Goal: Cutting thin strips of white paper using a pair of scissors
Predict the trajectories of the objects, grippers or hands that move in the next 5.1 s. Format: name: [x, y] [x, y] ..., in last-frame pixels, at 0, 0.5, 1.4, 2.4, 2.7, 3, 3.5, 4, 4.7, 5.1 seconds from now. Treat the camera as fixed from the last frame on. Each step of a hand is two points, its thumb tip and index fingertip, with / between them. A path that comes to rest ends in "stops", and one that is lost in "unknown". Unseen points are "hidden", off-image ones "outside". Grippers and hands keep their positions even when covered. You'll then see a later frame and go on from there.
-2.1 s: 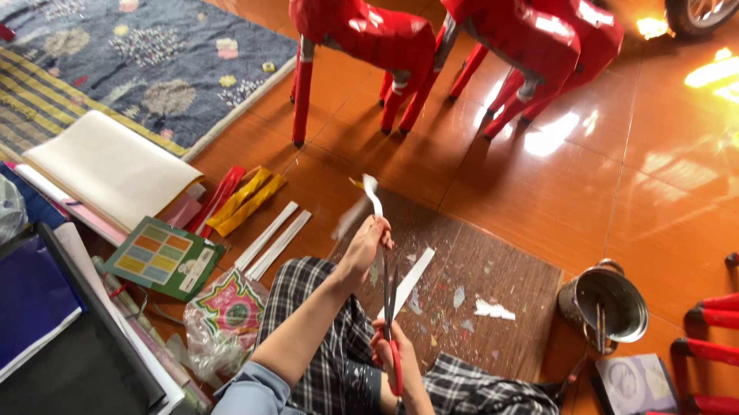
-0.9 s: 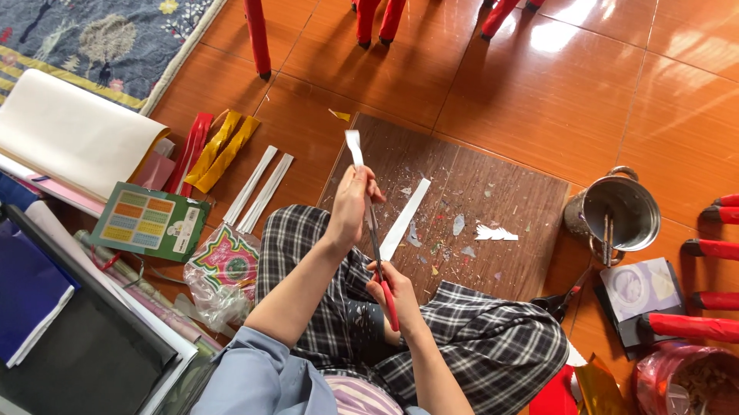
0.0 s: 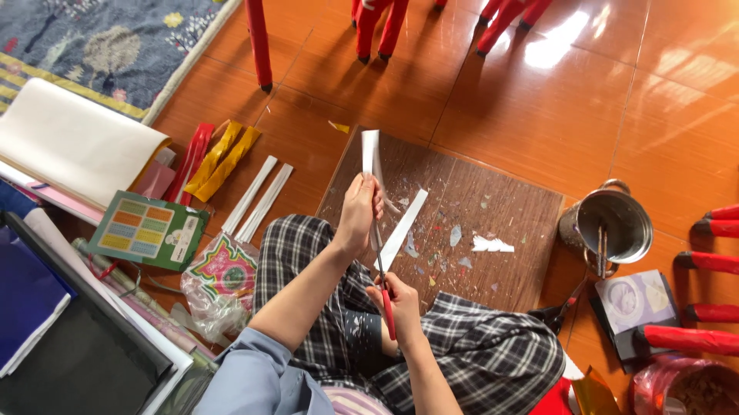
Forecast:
red-handled scissors: [383, 284] [383, 282] [385, 279] [398, 278] [394, 279] [394, 279] [397, 271] [403, 271] [400, 274] [441, 262]
folded white paper strip: [372, 184] [368, 188] [379, 205] [400, 230] [397, 227] [398, 226] [399, 243] [403, 250] [385, 214] [406, 265]
left hand: [371, 175]/[378, 190] [368, 174]/[376, 188] [371, 181]/[382, 199] [398, 221]/[396, 226] [395, 203]/[394, 206] [393, 200]/[394, 205] [406, 221]/[404, 223] [409, 227]/[405, 230] [370, 188]/[372, 192] [406, 264]/[405, 266]
right hand: [365, 288]/[377, 294] [365, 285]/[377, 291] [369, 277]/[378, 286] [382, 274]/[381, 269] [379, 276]/[381, 284] [379, 275]/[386, 288] [384, 269]/[383, 268] [388, 268]/[393, 278] [384, 270]/[387, 268] [428, 267]/[426, 250]

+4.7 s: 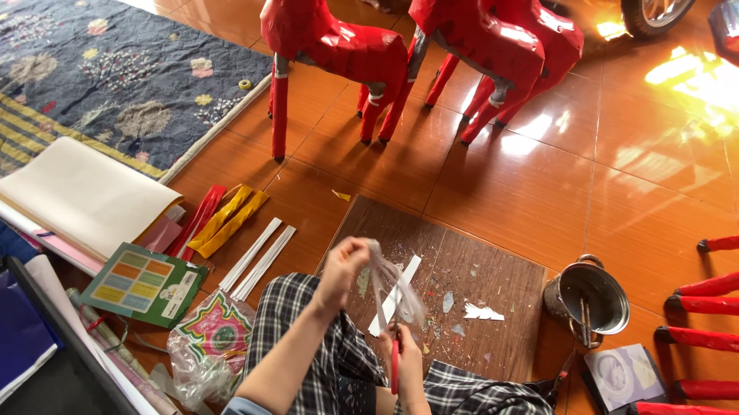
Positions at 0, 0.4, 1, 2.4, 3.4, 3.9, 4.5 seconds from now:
red-handled scissors: [395, 340] [436, 328] [446, 334] [415, 330] [391, 364] [391, 366] [397, 361]
folded white paper strip: [386, 277] [403, 329] [312, 243] hidden hidden hidden hidden
folded white paper strip: [395, 296] [395, 296] [395, 296] [385, 298] [372, 306] [366, 299] [381, 327]
left hand: [372, 252]/[374, 255] [403, 327]/[401, 330] [303, 261]/[312, 254] [386, 291]/[389, 291] [379, 291]/[388, 277] [377, 302]/[381, 286] [390, 327]/[369, 338]
right hand: [380, 335]/[382, 334] [424, 333]/[421, 316] [430, 329]/[436, 324] [399, 327]/[402, 323] [393, 381]/[370, 362] [396, 377]/[370, 372] [418, 365]/[377, 362]

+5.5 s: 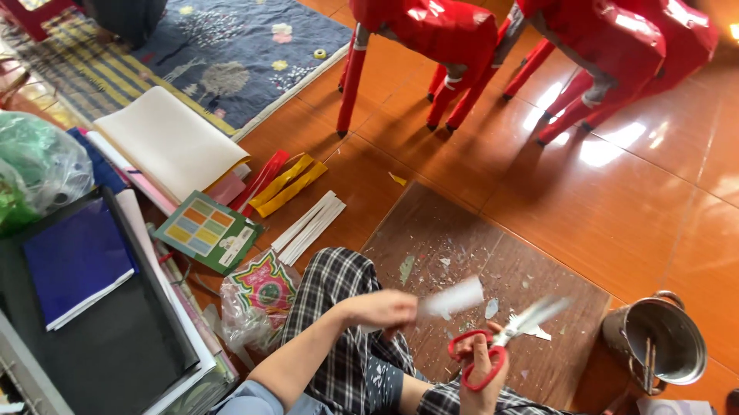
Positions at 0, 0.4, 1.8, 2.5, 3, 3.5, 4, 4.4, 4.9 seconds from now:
red-handled scissors: [499, 341] [409, 340] [399, 343] [401, 351] [408, 342] [407, 342] [412, 341] [420, 340] [419, 341]
folded white paper strip: [439, 303] [393, 220] [397, 245] [401, 264] [398, 282] [396, 294] [404, 297] [414, 292] [414, 291]
left hand: [412, 316]/[409, 323] [393, 220]/[407, 229] [396, 239]/[409, 252] [400, 250]/[411, 262] [396, 241]/[408, 254] [396, 242]/[409, 253] [401, 247]/[414, 261] [414, 257]/[412, 259] [416, 260]/[414, 264]
right hand: [480, 336]/[487, 325] [397, 345]/[393, 332] [381, 346]/[389, 338] [384, 343]/[403, 358] [391, 343]/[398, 340] [392, 346]/[398, 340] [398, 340]/[413, 354] [406, 337]/[423, 353] [406, 338]/[420, 356]

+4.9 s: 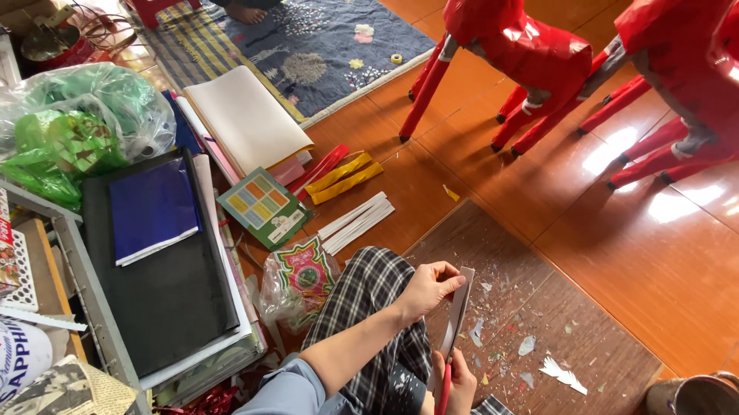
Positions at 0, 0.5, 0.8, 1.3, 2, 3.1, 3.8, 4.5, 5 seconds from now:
red-handled scissors: [448, 361] [449, 361] [456, 362] [457, 365] [452, 358] [465, 358] [509, 366] [443, 357] [440, 357]
folded white paper strip: [457, 309] [458, 323] [457, 336] [456, 344] [454, 334] [463, 350] [496, 349] [460, 236] [465, 269]
left hand: [465, 279]/[462, 282] [471, 295]/[469, 296] [477, 307]/[474, 307] [478, 306]/[475, 307] [470, 302]/[466, 302] [486, 337]/[478, 332] [461, 357]/[453, 366] [462, 242]/[469, 255] [468, 260]/[474, 275]
right hand: [436, 354]/[447, 375] [436, 356]/[441, 363] [445, 354]/[443, 362] [444, 355]/[445, 368] [435, 353]/[440, 363] [454, 351]/[452, 353] [505, 370]/[496, 355] [431, 357]/[430, 341] [423, 352]/[429, 339]

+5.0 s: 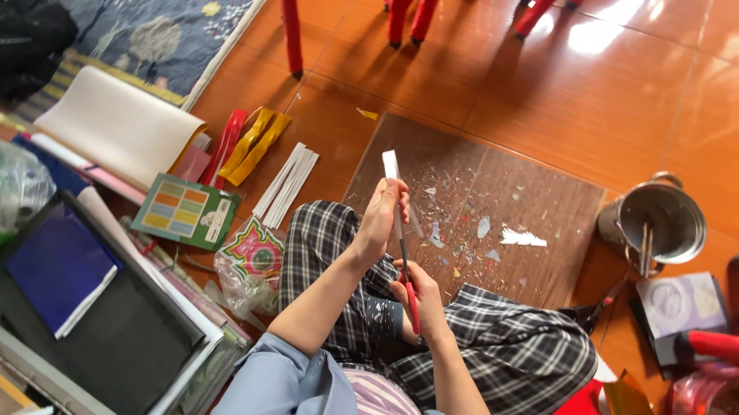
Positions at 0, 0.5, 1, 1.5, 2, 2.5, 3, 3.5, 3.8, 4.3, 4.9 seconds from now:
red-handled scissors: [408, 279] [407, 279] [408, 277] [409, 275] [411, 271] [413, 273] [417, 271] [413, 276] [415, 275] [424, 280] [429, 272]
folded white paper strip: [395, 190] [399, 193] [404, 203] [406, 196] [409, 206] [409, 210] [423, 226] [421, 228] [422, 240] [428, 250] [428, 247]
left hand: [394, 180]/[406, 191] [400, 170]/[407, 181] [404, 176]/[413, 188] [406, 175]/[414, 187] [397, 178]/[411, 200] [405, 185]/[405, 187] [419, 211]/[419, 214] [415, 203]/[415, 203] [421, 223]/[420, 217] [430, 228]/[425, 227] [428, 224]/[425, 225]
right hand: [390, 282]/[393, 268] [391, 277]/[400, 281] [392, 274]/[401, 282] [392, 274]/[409, 285] [395, 269]/[411, 281] [396, 270]/[397, 265] [402, 271]/[404, 269] [396, 272]/[405, 277] [398, 277]/[406, 263] [404, 273]/[411, 273] [414, 272]/[419, 278]

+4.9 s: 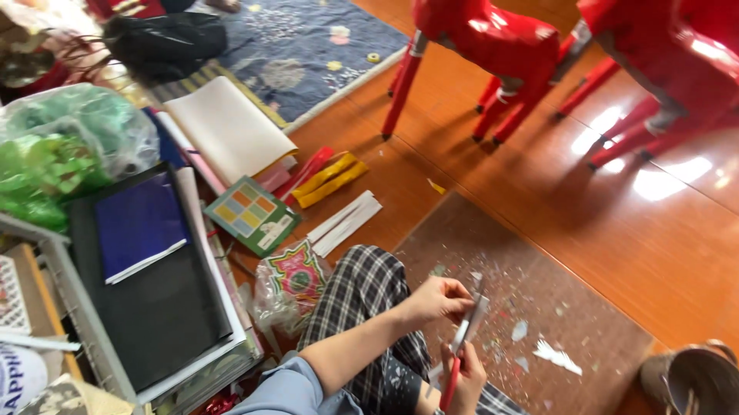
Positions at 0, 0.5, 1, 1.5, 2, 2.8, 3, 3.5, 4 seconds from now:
red-handled scissors: [460, 352] [460, 351] [461, 351] [457, 355] [505, 351] [514, 364] [506, 363] [488, 354] [486, 355]
folded white paper strip: [468, 326] [469, 325] [470, 324] [442, 253] [462, 336] [448, 323] [398, 232] [346, 223] hidden
left hand: [474, 304]/[470, 304] [477, 304]/[472, 307] [477, 307]/[471, 306] [421, 233]/[419, 229] [469, 334]/[467, 336] [429, 324]/[434, 327] [391, 244]/[397, 239] [343, 234]/[341, 228] [335, 250]/[344, 232]
right hand: [446, 346]/[447, 354] [447, 343]/[448, 347] [447, 344]/[448, 354] [444, 345]/[454, 333] [493, 352]/[494, 337] [498, 352]/[508, 347] [494, 354]/[500, 350] [476, 345]/[480, 345] [473, 347]/[476, 348]

